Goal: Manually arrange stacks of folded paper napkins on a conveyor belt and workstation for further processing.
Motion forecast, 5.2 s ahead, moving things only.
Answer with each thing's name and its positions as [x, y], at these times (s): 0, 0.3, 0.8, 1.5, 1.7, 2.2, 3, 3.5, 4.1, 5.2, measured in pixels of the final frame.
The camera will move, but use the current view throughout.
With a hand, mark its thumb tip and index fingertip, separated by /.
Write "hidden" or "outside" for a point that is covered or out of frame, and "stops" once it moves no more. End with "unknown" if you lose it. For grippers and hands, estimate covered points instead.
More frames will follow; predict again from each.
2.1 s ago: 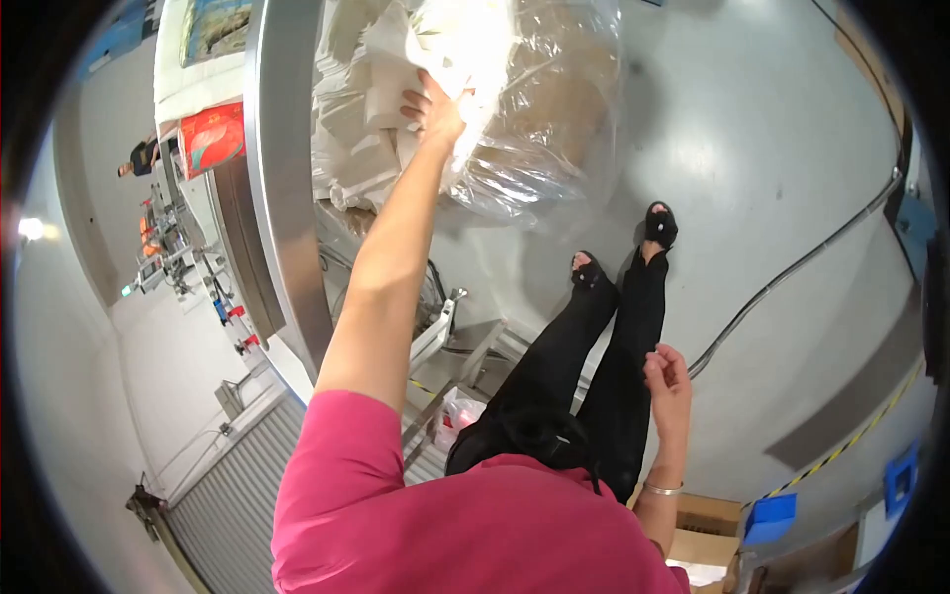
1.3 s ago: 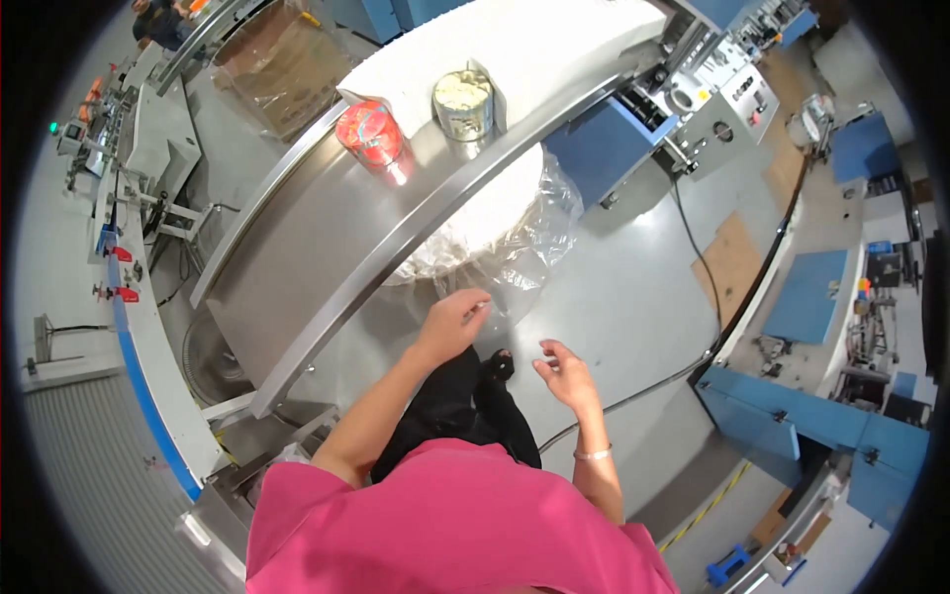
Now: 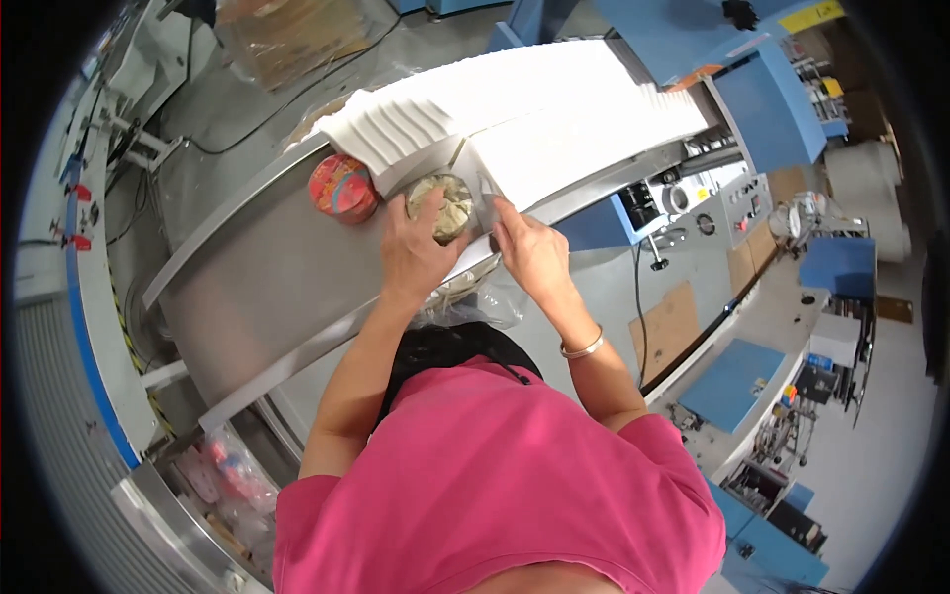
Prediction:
red wrapped can: [343, 189] [343, 189] [343, 189] [351, 203] [354, 197] [336, 214] stops
small stack of white napkins: [361, 137] [361, 137] [361, 137] [365, 144] [381, 144] [382, 147] [360, 158] [356, 160] [341, 162] [336, 161]
left hand: [461, 233]/[440, 189] [460, 249]/[436, 206] [474, 237]/[448, 196] [353, 163]/[343, 163] [370, 123]/[360, 145] [375, 144]/[363, 157] [361, 155]/[353, 185] [359, 160]/[354, 187] [325, 169]/[329, 183] [312, 169]/[320, 178]
right hand: [498, 230]/[497, 202] [495, 231]/[496, 198] [502, 238]/[510, 189] [440, 174]/[437, 155] [426, 141]/[425, 127] [422, 166]/[420, 153] [393, 197]/[388, 184] [384, 204]/[379, 194] [364, 207]/[357, 200] [435, 229]/[424, 217]

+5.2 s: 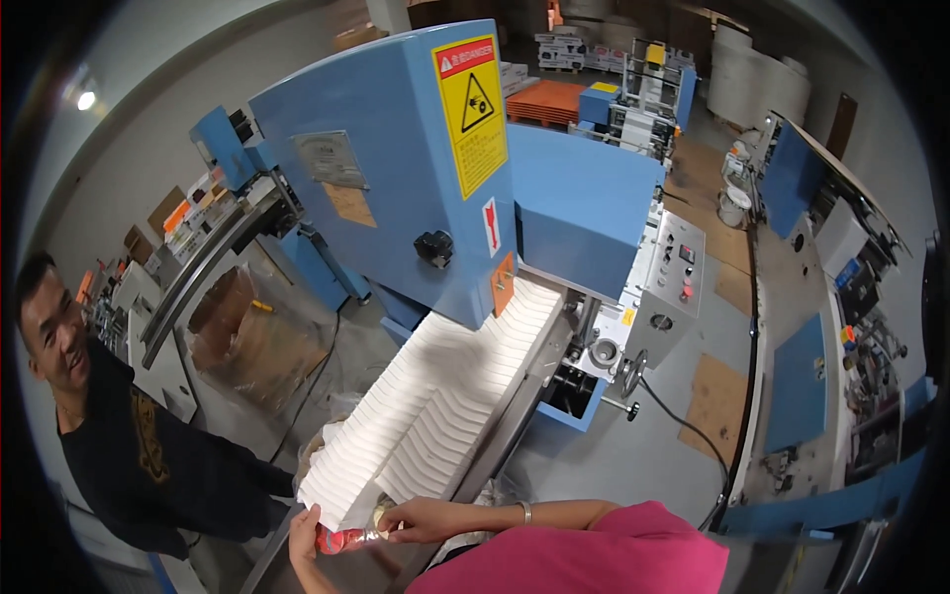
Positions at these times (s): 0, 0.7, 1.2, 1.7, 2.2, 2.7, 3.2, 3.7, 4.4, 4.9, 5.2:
small stack of white napkins: [327, 497] [338, 493] [343, 489] [330, 489] [328, 496] [325, 480] [337, 491] [343, 489] [346, 480] stops
left hand: [314, 507]/[324, 510] [332, 494]/[339, 507] [335, 491]/[341, 498] [321, 494]/[329, 493] [320, 503]/[330, 501] [322, 489]/[332, 486] [327, 486]/[335, 485] [327, 474]/[337, 483] [327, 467]/[333, 463] [324, 476]/[325, 470] [317, 473]/[326, 472]
right hand: [392, 538]/[385, 531] [384, 539]/[379, 531] [374, 529]/[372, 520] [355, 542]/[353, 531] [370, 543]/[364, 532] [354, 487]/[354, 479] [323, 491]/[310, 470] [323, 495]/[318, 479] [325, 459]/[325, 451] [324, 469]/[326, 459] [323, 474]/[326, 462]

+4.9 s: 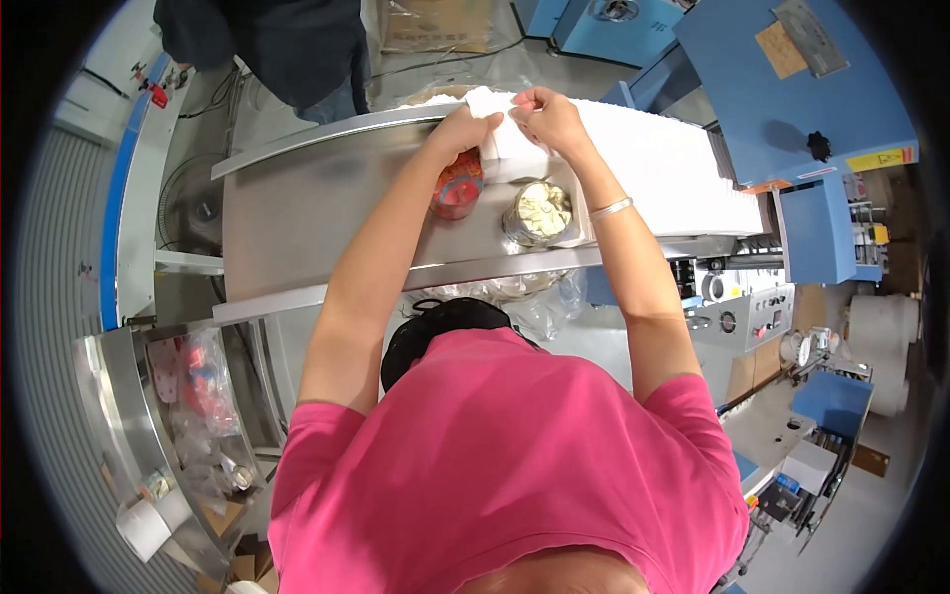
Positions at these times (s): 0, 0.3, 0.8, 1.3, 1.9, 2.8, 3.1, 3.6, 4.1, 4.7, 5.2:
small stack of white napkins: [508, 134] [503, 136] [501, 133] [497, 133] [467, 132] [427, 130] [427, 128] [497, 227] [550, 362] [505, 382] [456, 266]
left hand: [509, 114]/[494, 112] [499, 106]/[488, 115] [500, 110]/[489, 116] [491, 110]/[473, 123] [460, 118]/[447, 121] [386, 137]/[401, 120] [385, 128]/[406, 115] [461, 194]/[477, 194] [537, 325]/[542, 327] [484, 344]/[496, 353] [423, 239]/[433, 241]
right hand: [513, 110]/[517, 106] [499, 113]/[510, 108] [509, 114]/[512, 107] [498, 121]/[501, 112] [505, 127]/[500, 110] [490, 155]/[489, 116] [503, 158]/[509, 124] [597, 196]/[533, 189] [576, 374]/[564, 357] [536, 394]/[525, 379] [491, 268]/[500, 268]

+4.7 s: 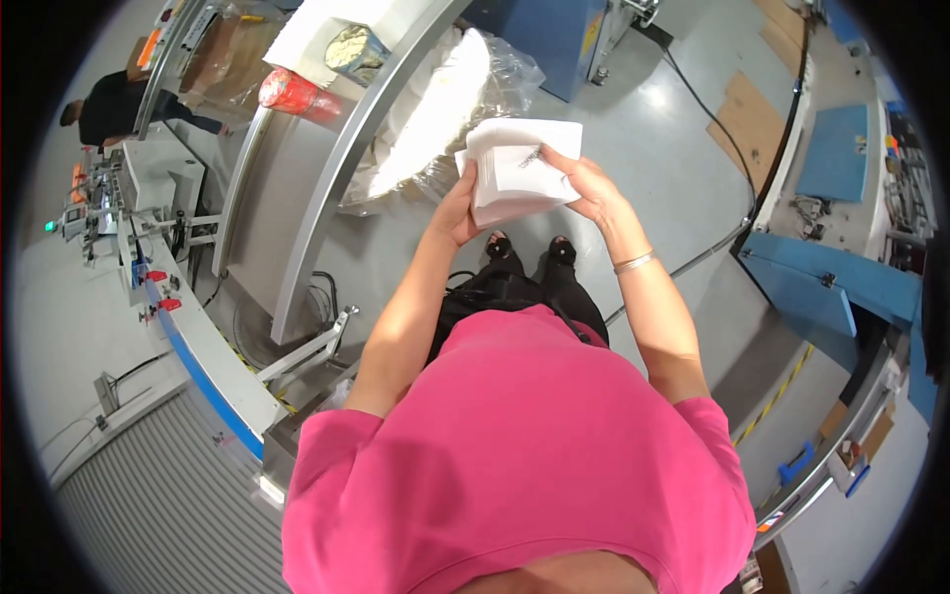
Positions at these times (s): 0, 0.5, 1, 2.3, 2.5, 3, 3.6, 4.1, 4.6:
small stack of white napkins: [520, 171] [419, 148] [431, 117] [356, 110] [369, 99] hidden hidden hidden hidden
left hand: [469, 161]/[497, 162] [379, 160]/[393, 155] [436, 111]/[391, 124] [369, 102]/[349, 90] [383, 94]/[359, 86] [366, 148]/[339, 152] [411, 123]/[413, 126] [433, 140]/[444, 136] [465, 154]/[476, 147]
right hand: [543, 147]/[530, 151] [435, 119]/[449, 115] [468, 150]/[475, 127] [527, 272]/[529, 265] [550, 276]/[552, 269] [566, 294]/[568, 288] [572, 255]/[576, 244] [522, 210]/[523, 198] [391, 137]/[379, 136]

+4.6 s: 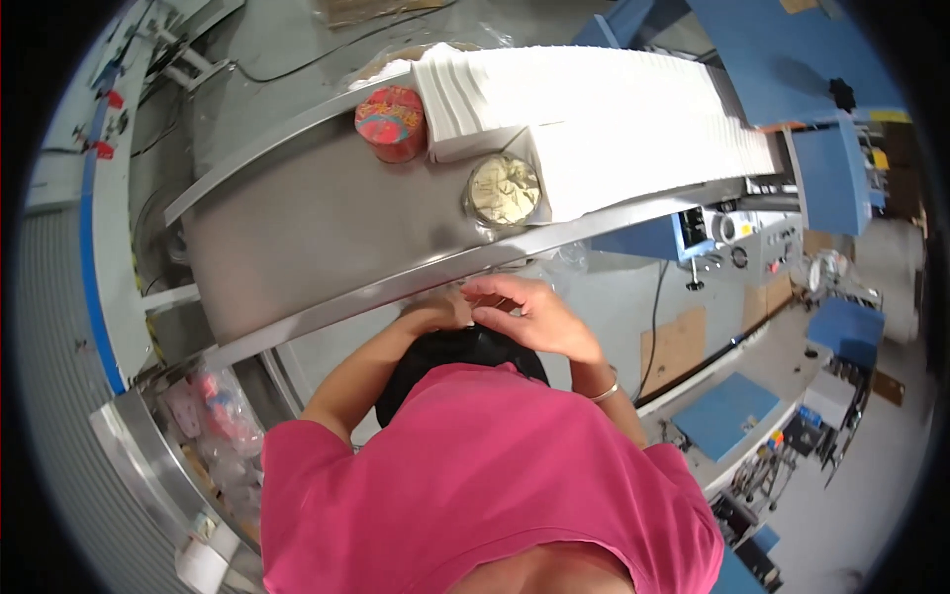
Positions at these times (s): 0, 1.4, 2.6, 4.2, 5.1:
long row of folded white napkins: [564, 86] [583, 78] [581, 82] [559, 92] [554, 94]
left hand: [494, 310]/[502, 301] [383, 84]/[405, 109] [422, 77]/[404, 81] [378, 99]/[398, 106] [372, 102]/[392, 105]
right hand: [480, 313]/[467, 290] [419, 133]/[412, 107] [623, 183]/[611, 164] [696, 79]/[698, 79] [681, 75]/[684, 79]

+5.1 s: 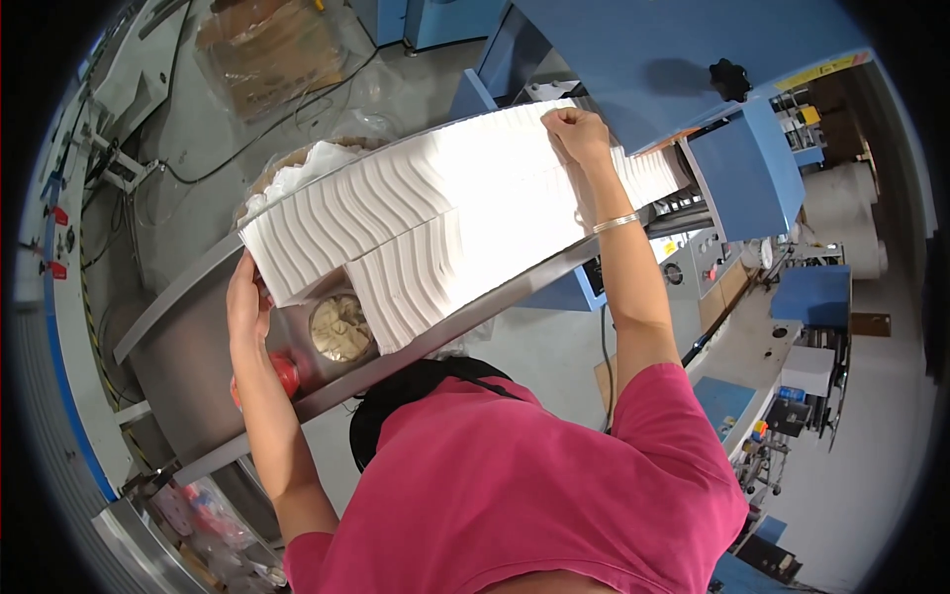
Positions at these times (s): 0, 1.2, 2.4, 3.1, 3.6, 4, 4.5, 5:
red wrapped can: [270, 379] [270, 379] [270, 379] [265, 381] [240, 389] [455, 156] [468, 163] [468, 163]
long row of folded white napkins: [408, 190] [403, 189] [206, 303] [211, 307] [214, 310] [217, 313] [208, 328] [191, 358]
left hand: [246, 246]/[266, 241] [246, 244]/[268, 240] [134, 341]/[149, 328] unknown
right hand: [545, 119]/[552, 121] [534, 128]/[538, 123] [257, 251]/[289, 236] [251, 366]/[272, 321] [247, 391]/[225, 346] [441, 155]/[469, 120] [293, 268]/[339, 270] [256, 326]/[292, 330]

